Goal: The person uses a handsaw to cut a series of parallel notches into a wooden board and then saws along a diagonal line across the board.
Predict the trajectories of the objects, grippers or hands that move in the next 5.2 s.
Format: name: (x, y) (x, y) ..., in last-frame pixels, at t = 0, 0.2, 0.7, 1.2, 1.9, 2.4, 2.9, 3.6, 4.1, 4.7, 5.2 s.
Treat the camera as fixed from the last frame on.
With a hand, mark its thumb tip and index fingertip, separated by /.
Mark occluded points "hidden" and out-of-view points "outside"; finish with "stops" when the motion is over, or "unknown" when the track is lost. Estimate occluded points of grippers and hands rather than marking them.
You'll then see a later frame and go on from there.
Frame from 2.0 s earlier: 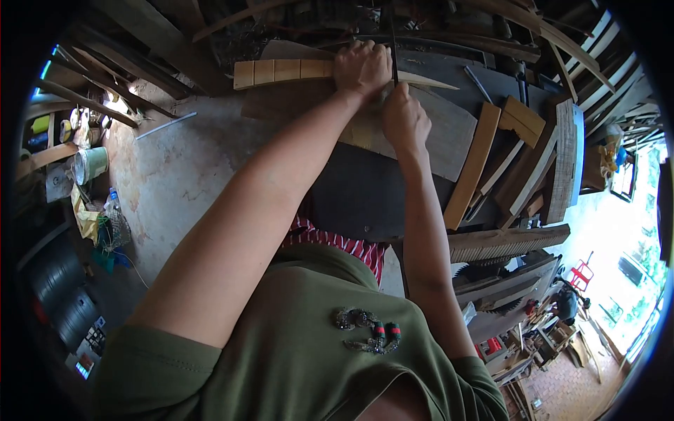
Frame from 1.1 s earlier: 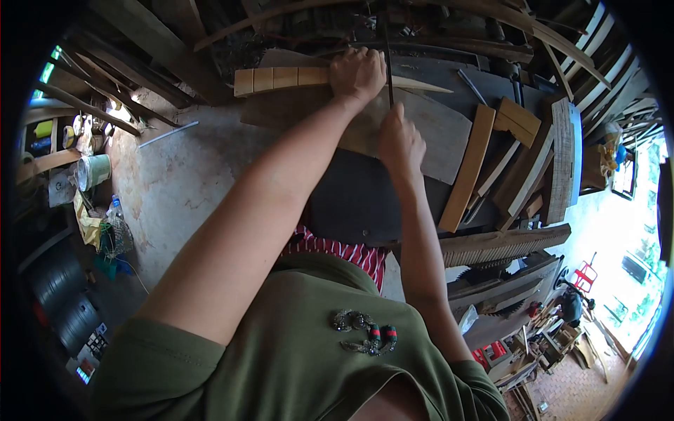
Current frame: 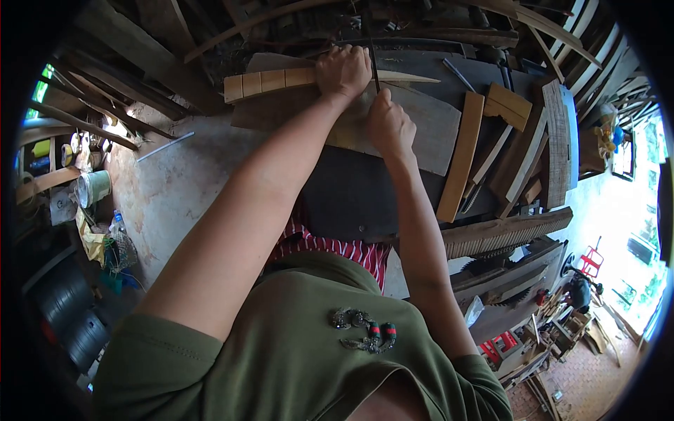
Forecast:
handsaw with a thin dark blade: (374, 63) (375, 73) (372, 52) (415, 22) (374, 95) (374, 97) (373, 89) (371, 77) (369, 66) (373, 89) (371, 83)
left hand: (366, 51)/(356, 58) (366, 51)/(357, 59) (368, 53)/(359, 59) (368, 52)/(361, 57) (361, 68)/(351, 63) (355, 61)/(346, 62) (353, 58)/(345, 59) (357, 56)/(348, 58) stops
right hand: (379, 106)/(383, 103) (379, 121)/(383, 118) (376, 91)/(382, 93) (412, 76)/(417, 76) (377, 146)/(381, 152) (381, 148)/(386, 148) (382, 136)/(387, 128) (381, 120)/(383, 118) (377, 111)/(380, 109) (383, 135)/(384, 133) (378, 131)/(381, 130)

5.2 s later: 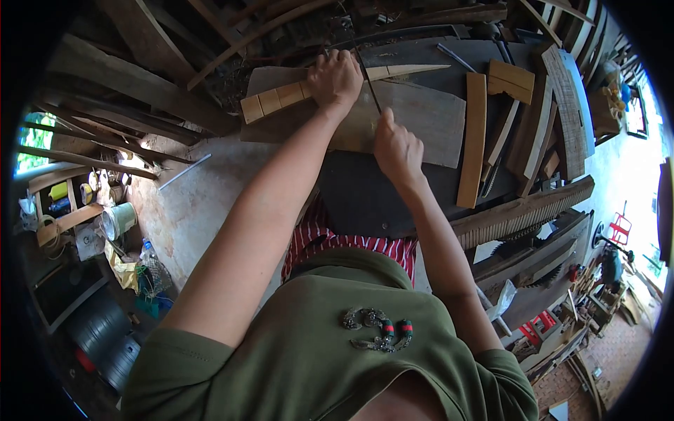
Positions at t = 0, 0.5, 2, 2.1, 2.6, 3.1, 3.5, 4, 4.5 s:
handsaw with a thin dark blade: (369, 82) (366, 73) (371, 85) (371, 85) (367, 74) (362, 59) (366, 66) (362, 58) (365, 63)
right hand: (384, 128)/(387, 127) (385, 117)/(387, 113) (383, 124)/(387, 120) (384, 131)/(388, 129) (383, 119)/(388, 114) (376, 99)/(380, 96) (380, 109)/(385, 106) (376, 96)/(379, 93) (379, 107)/(383, 104)

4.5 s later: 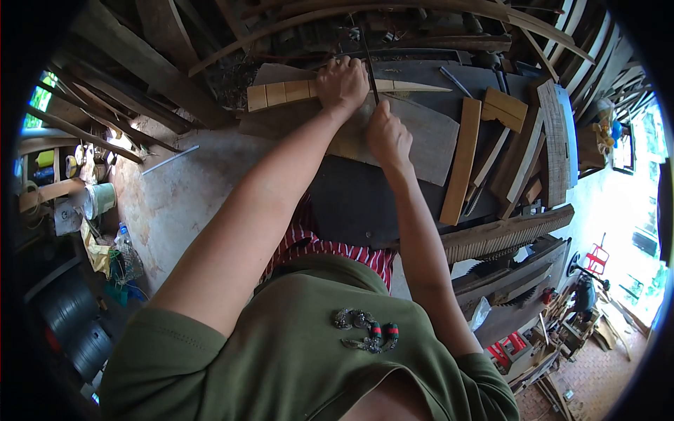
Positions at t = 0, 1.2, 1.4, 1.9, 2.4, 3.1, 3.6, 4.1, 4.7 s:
handsaw with a thin dark blade: (372, 76) (372, 75) (374, 88) (376, 96) (375, 93) (372, 80) (374, 88) (379, 98) (372, 71)
right hand: (379, 119)/(383, 117) (377, 116)/(383, 113) (379, 131)/(384, 130) (380, 139)/(385, 137) (379, 139)/(384, 137) (379, 123)/(384, 122) (379, 131)/(384, 131) (387, 145)/(390, 143) (381, 112)/(385, 109)

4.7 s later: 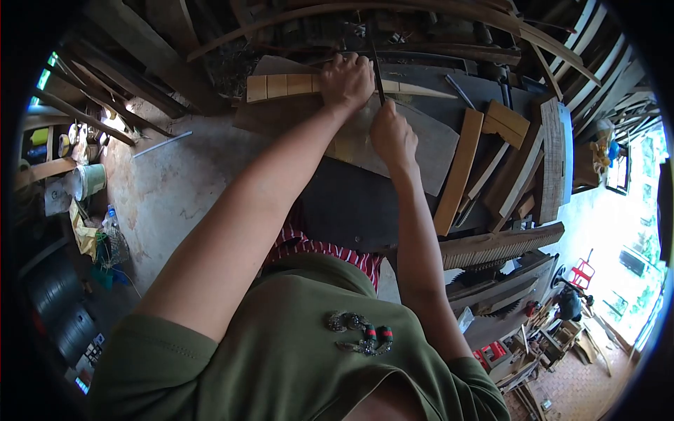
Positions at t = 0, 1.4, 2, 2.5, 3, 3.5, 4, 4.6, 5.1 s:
handsaw with a thin dark blade: (377, 74) (379, 95) (378, 93) (377, 81) (374, 69) (376, 71) (377, 80) (379, 89) (378, 77)
right hand: (382, 116)/(386, 113) (383, 142)/(386, 140) (380, 138)/(385, 136) (382, 122)/(386, 122) (378, 112)/(383, 112) (380, 113)/(385, 112) (381, 126)/(384, 125) (379, 133)/(385, 133) (379, 117)/(385, 117)

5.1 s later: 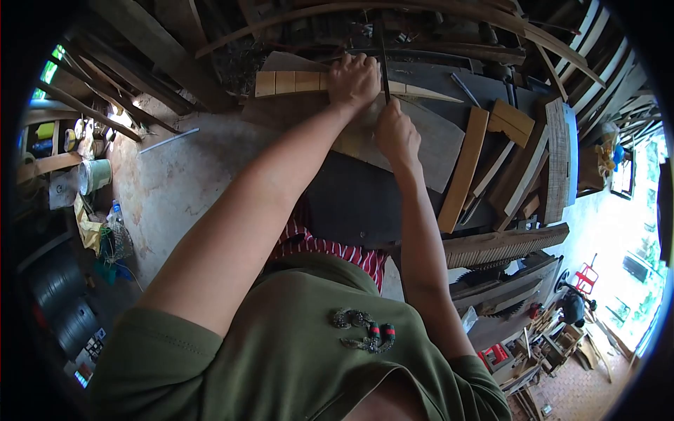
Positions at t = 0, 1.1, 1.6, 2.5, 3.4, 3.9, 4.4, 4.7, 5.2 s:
handsaw with a thin dark blade: (384, 74) (386, 92) (390, 97) (388, 87) (388, 90) (387, 78) (387, 72) (391, 94) (389, 76)
right hand: (386, 113)/(391, 113) (387, 135)/(391, 134) (392, 144)/(396, 146) (391, 131)/(394, 130) (389, 137)/(393, 136) (390, 121)/(394, 123) (391, 112)/(395, 112) (390, 139)/(394, 138) (391, 118)/(394, 118)

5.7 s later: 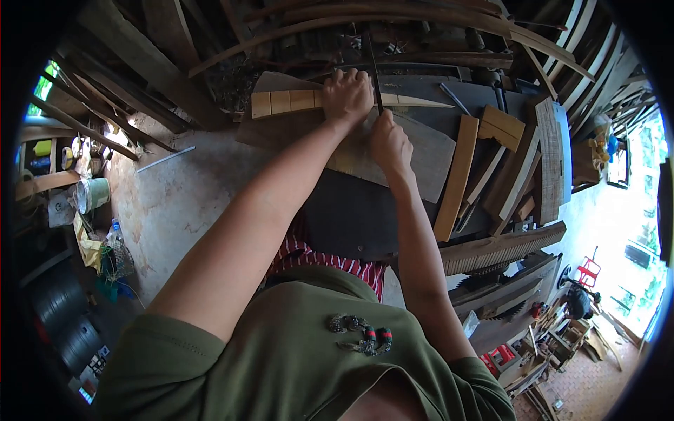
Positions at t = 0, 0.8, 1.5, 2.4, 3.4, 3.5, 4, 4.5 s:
handsaw with a thin dark blade: (376, 84) (377, 88) (379, 108) (380, 107) (380, 100) (380, 98) (377, 103) (378, 108)
tapered light wooden board with notches: (323, 98) (323, 98) (323, 98) (323, 97) (324, 97) (325, 98) (321, 111) (321, 112)
right hand: (379, 126)/(384, 126) (381, 132)/(385, 132) (382, 153)/(386, 153) (382, 151)/(385, 149) (382, 144)/(386, 145) (384, 141)/(389, 142) (385, 146)/(387, 149) (385, 154)/(389, 156)

